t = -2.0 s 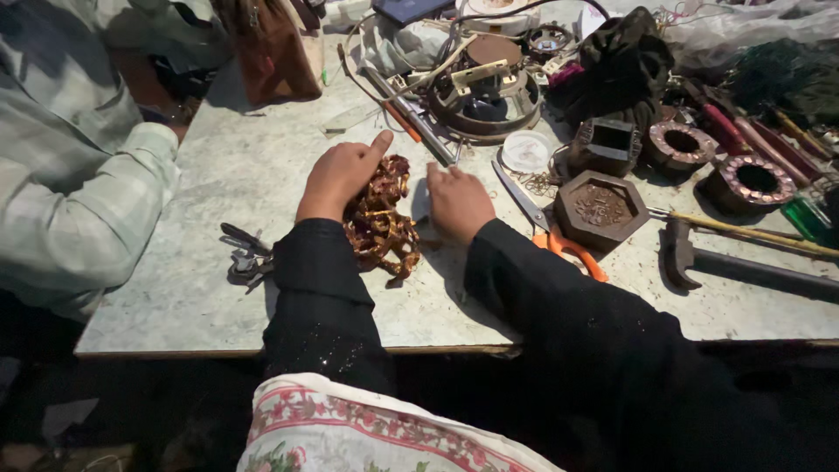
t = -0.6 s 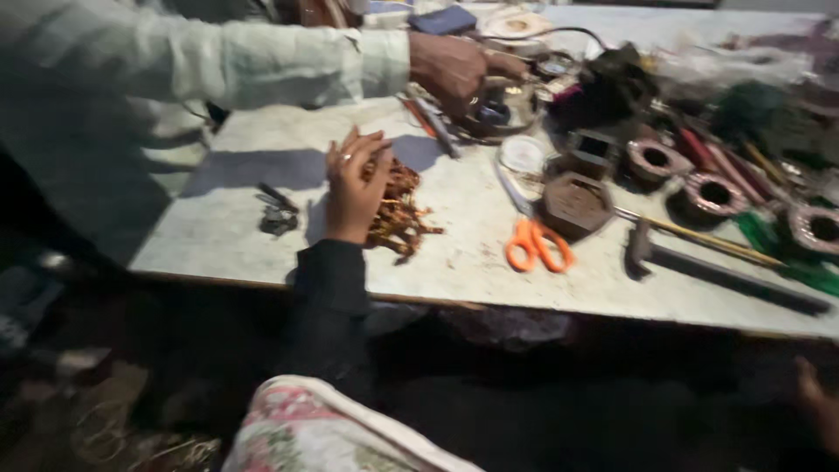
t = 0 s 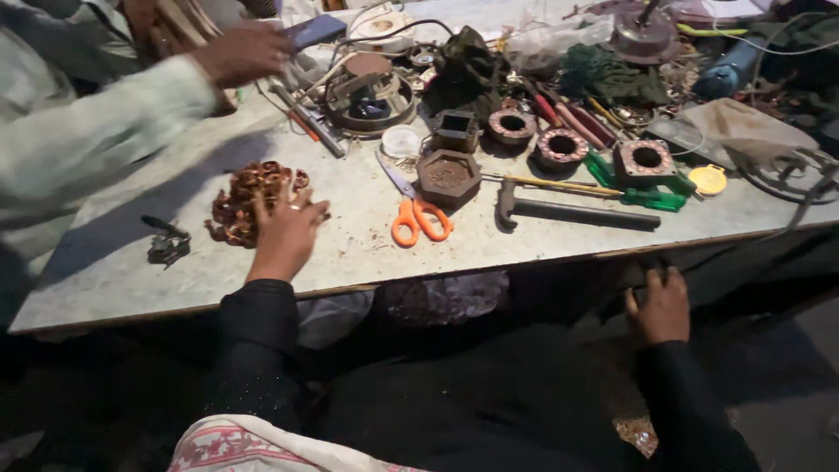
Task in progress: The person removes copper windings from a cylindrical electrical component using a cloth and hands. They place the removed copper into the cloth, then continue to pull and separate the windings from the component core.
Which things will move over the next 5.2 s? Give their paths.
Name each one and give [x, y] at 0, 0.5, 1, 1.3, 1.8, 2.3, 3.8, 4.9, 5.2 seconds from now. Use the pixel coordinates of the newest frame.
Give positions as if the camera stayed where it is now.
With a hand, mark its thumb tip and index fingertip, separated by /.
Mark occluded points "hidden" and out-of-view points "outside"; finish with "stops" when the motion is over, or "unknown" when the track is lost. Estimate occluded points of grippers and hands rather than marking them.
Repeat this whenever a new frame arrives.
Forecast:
dark green patterned cloth: [465, 73] [465, 73] [465, 73] [450, 71] [388, 95] [385, 102] [367, 122] stops
left hand: [317, 218]/[325, 204] [323, 211]/[319, 196] [389, 105]/[381, 89] [388, 110]/[379, 95] [375, 132]/[352, 95] [374, 123]/[367, 116] [329, 106]/[339, 112] [344, 118]/[346, 102] [359, 118]/[351, 116]
right hand: [629, 290]/[652, 271] [632, 253]/[637, 248] [455, 101]/[460, 91] [448, 74]/[468, 50] [387, 138]/[371, 114] [403, 118]/[393, 100] [430, 128]/[442, 107] [410, 151]/[407, 147] [376, 129]/[374, 120]

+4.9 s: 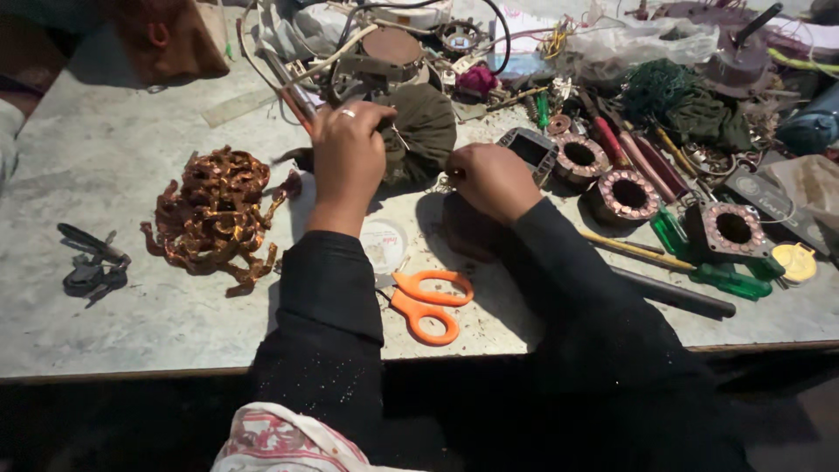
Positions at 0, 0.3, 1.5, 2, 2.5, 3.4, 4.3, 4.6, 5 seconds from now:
dark green patterned cloth: [410, 135] [407, 133] [406, 139] [409, 138] [415, 141] [413, 169] [414, 176] stops
thin pale tie string: [397, 131] [401, 132] [411, 146] [411, 144] [415, 146] hidden hidden hidden hidden
left hand: [375, 124]/[381, 103] [394, 127]/[383, 121] [404, 141]/[400, 129] [404, 142]/[401, 130] [411, 144]/[407, 130] [414, 137]/[400, 116] [415, 144]/[411, 134] stops
right hand: [454, 179]/[450, 171] [418, 147]/[416, 134] [421, 157]/[428, 146] [422, 155]/[430, 146] [421, 152]/[433, 142] [425, 156]/[428, 136] stops

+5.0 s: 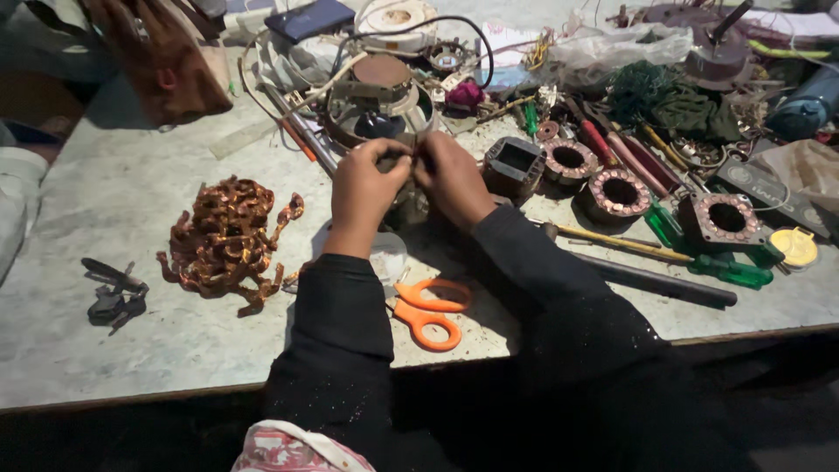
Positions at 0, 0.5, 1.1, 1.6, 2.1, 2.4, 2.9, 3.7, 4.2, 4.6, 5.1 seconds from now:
left hand: [406, 158]/[402, 150] [407, 158]/[401, 150] [405, 160]/[401, 151] [408, 161]/[404, 150] [407, 160]/[404, 149] [409, 161]/[405, 150] [406, 160]/[401, 150] [402, 167]/[399, 159] [400, 164]/[397, 151] [402, 167]/[400, 159] [368, 138]/[367, 136]
right hand: [417, 165]/[422, 149] [417, 161]/[423, 149] [439, 141]/[442, 133] [420, 172]/[423, 157] [425, 166]/[427, 149] [422, 157]/[420, 151] [427, 143]/[427, 136] [432, 144]/[429, 136] [420, 174]/[426, 162] [421, 162]/[422, 166] [431, 161]/[430, 161]

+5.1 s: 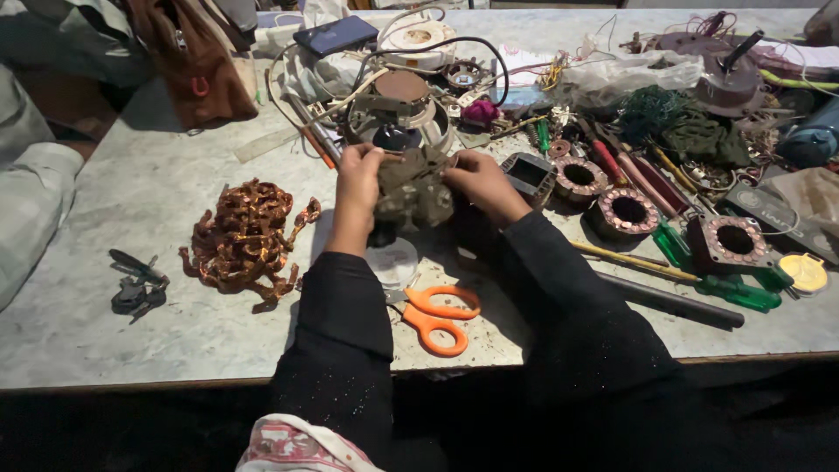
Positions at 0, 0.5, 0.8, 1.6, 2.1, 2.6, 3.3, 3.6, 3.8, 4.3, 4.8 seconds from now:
dark green patterned cloth: [413, 190] [415, 177] [422, 139] [412, 150] [427, 149] [427, 185] [418, 186] [424, 186] [428, 187] [424, 186] [432, 187]
pile of bright copper windings: [245, 240] [245, 240] [245, 240] [245, 240] [245, 240] [245, 240] [253, 244] [255, 231] [257, 224] [254, 219] [256, 214]
thin pale tie string: [426, 168] [445, 163] [452, 252] hidden hidden hidden hidden hidden hidden hidden hidden
left hand: [385, 149]/[384, 148] [407, 162]/[383, 121] [395, 138]/[358, 93] [347, 141]/[335, 120] [352, 142]/[274, 126] [382, 164]/[358, 147] [316, 275]/[248, 196] [286, 257]/[247, 188] [265, 244]/[246, 195] [289, 259]/[229, 193] [269, 236]/[235, 204]
right hand: [446, 173]/[444, 173] [453, 172]/[445, 168] [477, 221]/[465, 220] [480, 135]/[487, 115] [435, 205]/[422, 170] [454, 302]/[435, 295] [476, 197]/[470, 186] [481, 239]/[460, 219] [482, 236]/[464, 220] [477, 228]/[469, 220] [448, 204]/[441, 183]

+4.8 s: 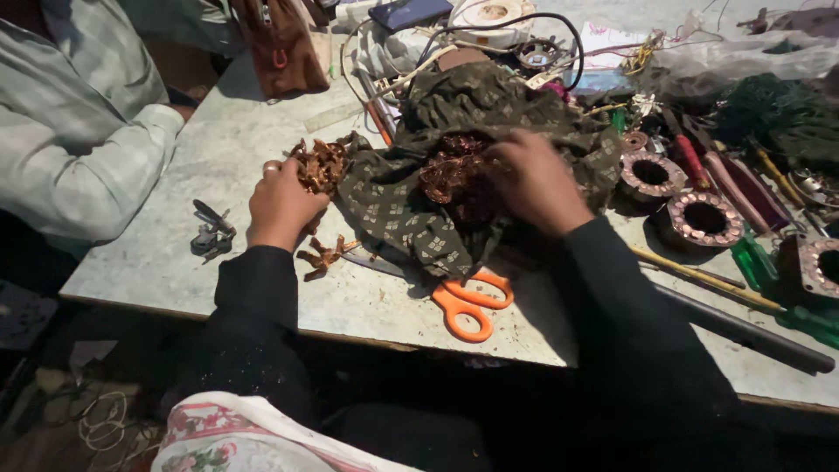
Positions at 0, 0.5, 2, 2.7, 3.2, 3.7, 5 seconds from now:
pile of bright copper windings: [315, 177] [309, 179] [445, 171] stops
left hand: [326, 199]/[299, 168] [307, 186]/[292, 170] [356, 195]/[329, 126] [345, 177]/[331, 151] [281, 129]/[257, 111] [437, 133]/[424, 98] [323, 169]/[318, 164]
right hand: [490, 178]/[486, 157] [470, 204]/[455, 167] [532, 157]/[516, 131] [521, 165]/[513, 137] [521, 166]/[514, 138] [529, 166]/[518, 132] [524, 172]/[511, 139]

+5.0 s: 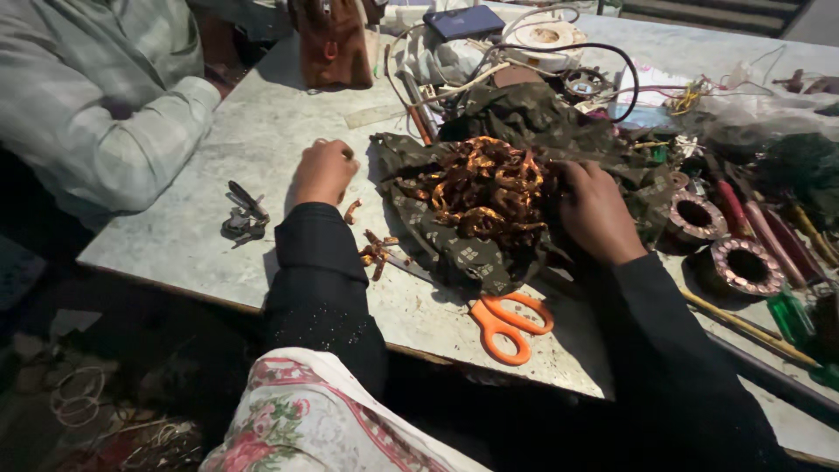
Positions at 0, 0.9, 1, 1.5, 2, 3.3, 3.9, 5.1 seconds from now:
pile of bright copper windings: [482, 186] [482, 186] [482, 186] [482, 186] [482, 186] [521, 178] [523, 177] [501, 176]
left hand: [355, 162]/[348, 156] [357, 232]/[359, 211] [357, 222]/[358, 206] [495, 152]/[486, 112] [383, 235]/[373, 226] [508, 179]/[505, 158] [513, 171]/[499, 154] [507, 176]/[506, 166]
right hand: [568, 198]/[560, 163] [567, 201]/[555, 165] [567, 201]/[555, 164] [568, 198]/[556, 166] [566, 203]/[555, 169] [548, 171]/[544, 162] [523, 188]/[519, 166] [527, 191]/[518, 177]

